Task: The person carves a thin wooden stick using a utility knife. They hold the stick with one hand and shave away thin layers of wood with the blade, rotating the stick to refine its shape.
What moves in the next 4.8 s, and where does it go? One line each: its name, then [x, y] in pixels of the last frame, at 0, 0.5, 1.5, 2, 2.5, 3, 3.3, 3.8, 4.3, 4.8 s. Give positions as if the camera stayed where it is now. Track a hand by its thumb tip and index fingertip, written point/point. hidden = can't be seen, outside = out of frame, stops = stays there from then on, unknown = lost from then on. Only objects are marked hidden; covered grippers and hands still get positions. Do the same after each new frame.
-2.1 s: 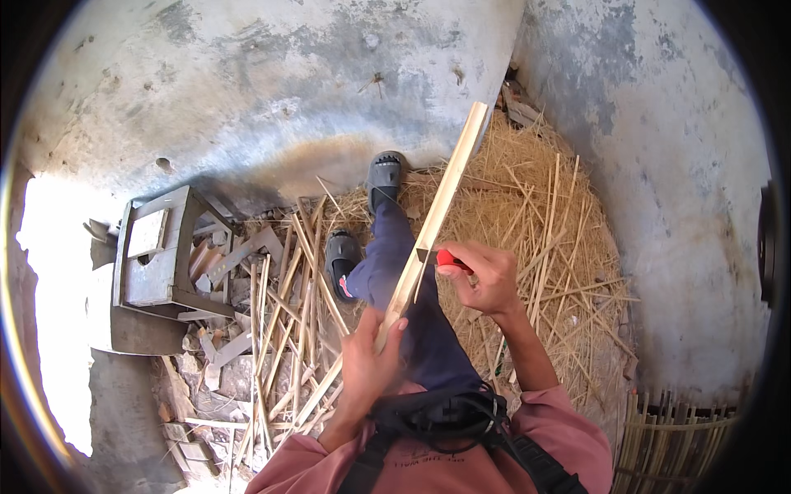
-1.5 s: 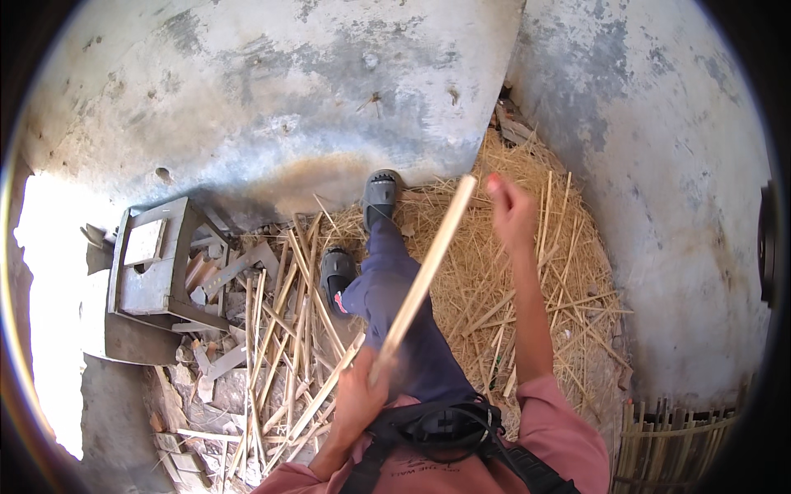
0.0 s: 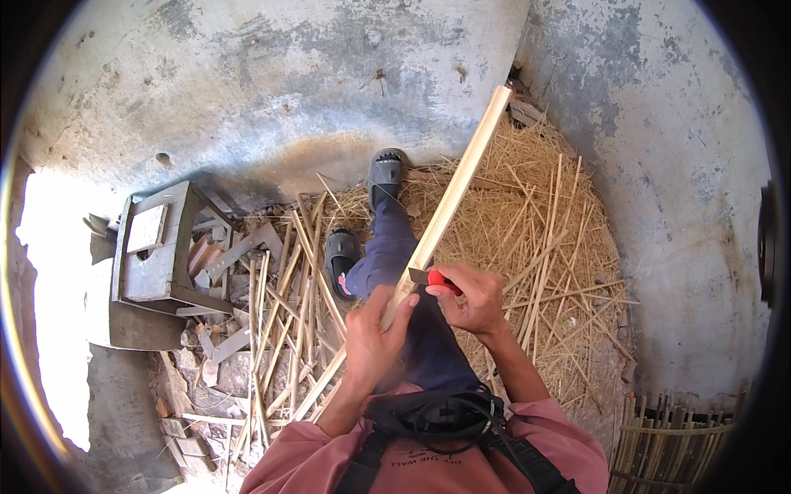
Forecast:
long pale wooden stick: [418, 263] [410, 283] [416, 286] [418, 283] [419, 284] [420, 272] [417, 268] [411, 270] [411, 267] [410, 307]
red utility knife: [438, 279] [457, 247] [504, 229] [496, 228] [478, 244] [432, 295] [423, 304] [423, 301] [428, 288] [490, 211]
left hand: [413, 298]/[400, 298] [404, 319]/[391, 320] [394, 323]/[397, 340] [393, 319]/[396, 341] [395, 318]/[395, 340] [404, 316]/[398, 325] [418, 318]/[400, 315] [418, 310]/[400, 302] [407, 306]/[394, 308] [403, 327]/[395, 336]
right hand: [425, 287]/[435, 270] [445, 254]/[451, 241] [487, 221]/[477, 198] [488, 219]/[471, 197] [483, 246]/[460, 248] [424, 305]/[429, 285] [417, 315]/[418, 292] [417, 310]/[417, 286] [418, 297]/[423, 274] [482, 216]/[485, 209]

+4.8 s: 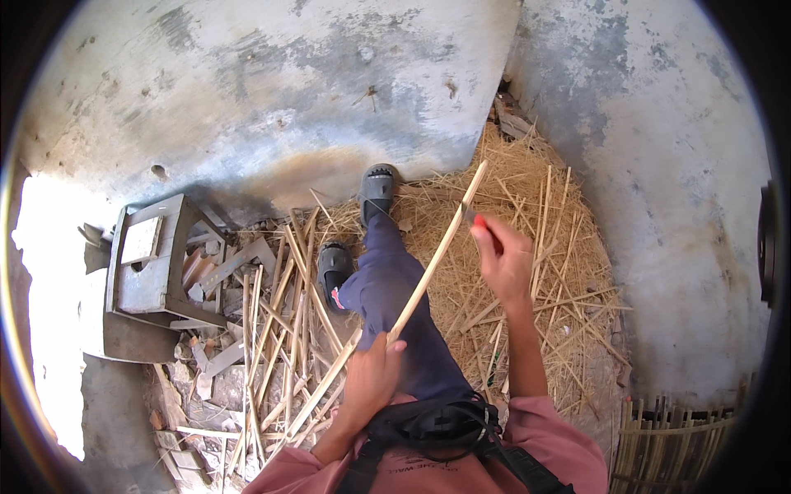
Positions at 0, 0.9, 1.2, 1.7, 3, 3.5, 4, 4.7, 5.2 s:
long pale wooden stick: [403, 319] [381, 334] [400, 296] [415, 282] [399, 337] [394, 299] [408, 282] [404, 277] [399, 279]
red utility knife: [480, 224] [559, 205] [474, 266] [426, 309] [514, 185] [482, 244] [422, 306] [420, 304] [421, 297]
left hand: [396, 338]/[388, 347] [382, 354]/[371, 361] [394, 329]/[385, 329] [418, 324]/[402, 316] [399, 361]/[378, 354] [394, 324]/[379, 318] [411, 320]/[393, 311] [410, 317]/[389, 327] [404, 317]/[385, 327]
right hand: [472, 228]/[474, 222] [552, 195]/[553, 197] [465, 271]/[466, 266] [419, 321]/[419, 304] [511, 184]/[509, 185] [480, 246]/[468, 246] [416, 315]/[420, 299] [415, 312]/[418, 297] [413, 305]/[418, 290]

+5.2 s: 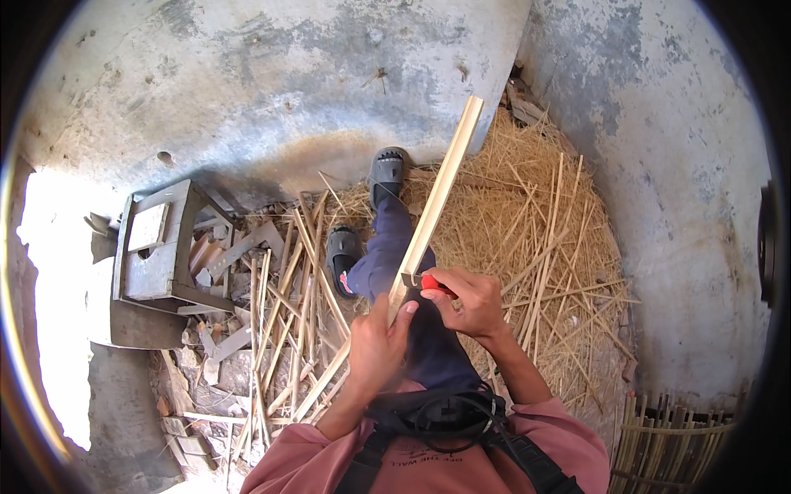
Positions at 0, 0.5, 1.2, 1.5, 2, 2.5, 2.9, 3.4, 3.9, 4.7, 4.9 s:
long pale wooden stick: [409, 264] [405, 265] [401, 276] [399, 302] [401, 328] [382, 295] [404, 287] [405, 283] [393, 270] [398, 263] [399, 265]
red utility knife: [431, 283] [429, 279] [439, 258] [469, 211] [516, 154] [528, 218] [496, 236] [494, 233] [446, 273] [419, 299] [420, 298]
left hand: [414, 303]/[394, 313] [407, 304]/[389, 315] [398, 318]/[387, 323] [398, 330]/[388, 334] [396, 350]/[385, 355] [376, 325]/[370, 334] [391, 311]/[377, 327] [389, 306]/[371, 327] [397, 306]/[375, 318] [405, 304]/[381, 315] [406, 304]/[382, 315]
right hand: [423, 291]/[429, 276] [421, 287]/[428, 272] [434, 259]/[440, 246] [460, 215]/[465, 205] [503, 158]/[502, 155] [517, 204]/[511, 200] [466, 228]/[468, 207] [459, 231]/[460, 209] [439, 279]/[440, 261] [415, 309]/[416, 286] [417, 309]/[418, 286]

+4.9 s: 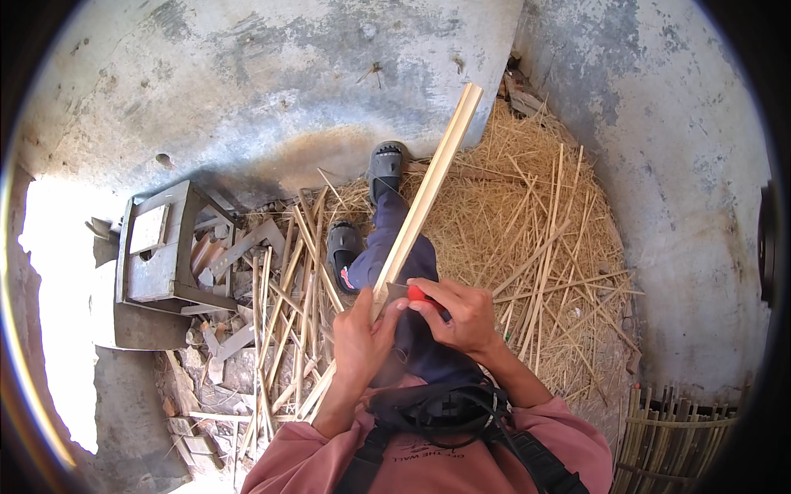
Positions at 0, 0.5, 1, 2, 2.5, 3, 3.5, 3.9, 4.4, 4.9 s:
long pale wooden stick: [395, 259] [396, 260] [397, 264] [391, 271] [393, 298] [385, 309] [398, 285] [413, 285] [403, 278] [409, 279]
red utility knife: [418, 293] [421, 292] [429, 279] [437, 257] [475, 210] [532, 166] [493, 219] [481, 226] [447, 253] [453, 257]
left hand: [403, 298]/[380, 310] [406, 301]/[383, 312] [405, 304]/[381, 313] [385, 311]/[377, 322] [388, 328]/[380, 338] [378, 341]/[372, 350] [384, 315]/[383, 340] [391, 317]/[386, 347] [383, 306]/[384, 339] [384, 303]/[382, 341]
right hand: [415, 303]/[415, 280] [418, 301]/[418, 278] [422, 289]/[423, 267] [430, 264]/[431, 243] [466, 215]/[464, 199] [525, 162]/[525, 160] [479, 218]/[471, 196] [454, 225]/[444, 204] [436, 259]/[448, 239] [439, 266]/[446, 249]

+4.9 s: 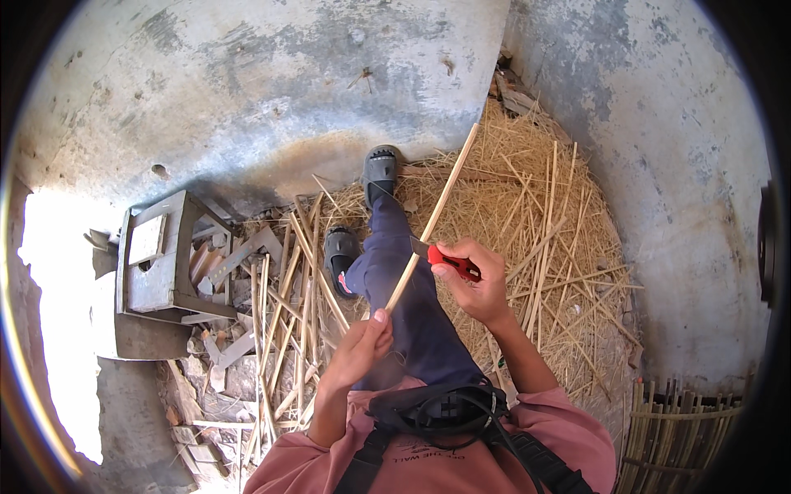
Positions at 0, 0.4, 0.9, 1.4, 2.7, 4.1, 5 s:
long pale wooden stick: [403, 282] [402, 279] [396, 270] [406, 259] [405, 260] [386, 289] [402, 261]
red utility knife: [446, 258] [446, 263] [472, 252] [419, 296] [413, 296] [506, 185] [409, 300]
left hand: [379, 306]/[379, 344] [373, 305]/[373, 347] [367, 304]/[369, 343] [419, 328]/[401, 326] [420, 310]/[413, 312] [378, 319]/[380, 346] [409, 311]/[396, 302]
right hand: [432, 268]/[439, 250] [432, 273]/[439, 253] [463, 261]/[469, 244] [413, 308]/[416, 284] [414, 305]/[415, 283] [503, 190]/[494, 190] [405, 309]/[409, 291]

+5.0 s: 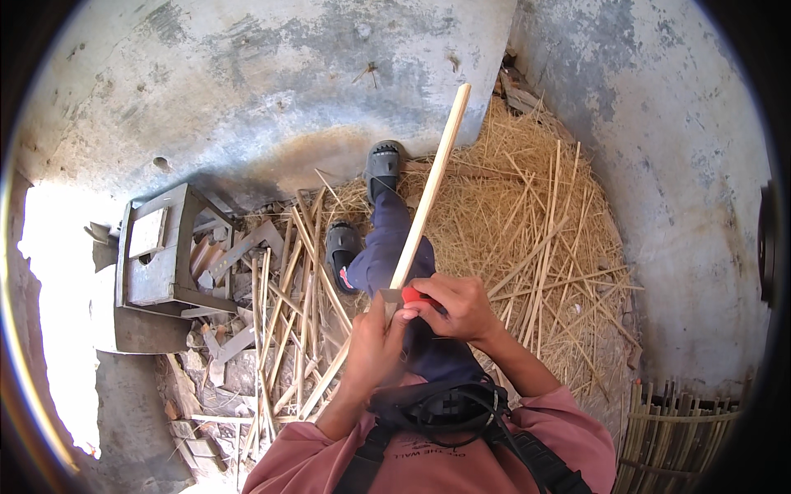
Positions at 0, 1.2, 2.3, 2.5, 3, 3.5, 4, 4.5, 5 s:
long pale wooden stick: [407, 257] [399, 294] [409, 256] [408, 261] [406, 263] [411, 280] [405, 312] [413, 294] [422, 274]
red utility knife: [413, 296] [480, 192] [424, 295] [418, 299] [418, 296] [452, 250] [501, 175] [484, 230] [490, 238]
left hand: [413, 308]/[400, 298] [394, 320]/[389, 325] [419, 311]/[405, 299] [415, 310]/[401, 297] [417, 304]/[401, 301] [415, 312]/[401, 307] [399, 335]/[393, 339] [398, 330]/[391, 333] [417, 296]/[414, 279]
right hand: [409, 305]/[413, 287] [471, 190]/[476, 185] [418, 306]/[422, 285] [416, 309]/[418, 290] [415, 307]/[418, 288] [441, 262]/[447, 248] [499, 181]/[495, 176] [457, 227]/[444, 211] [452, 238]/[449, 216]

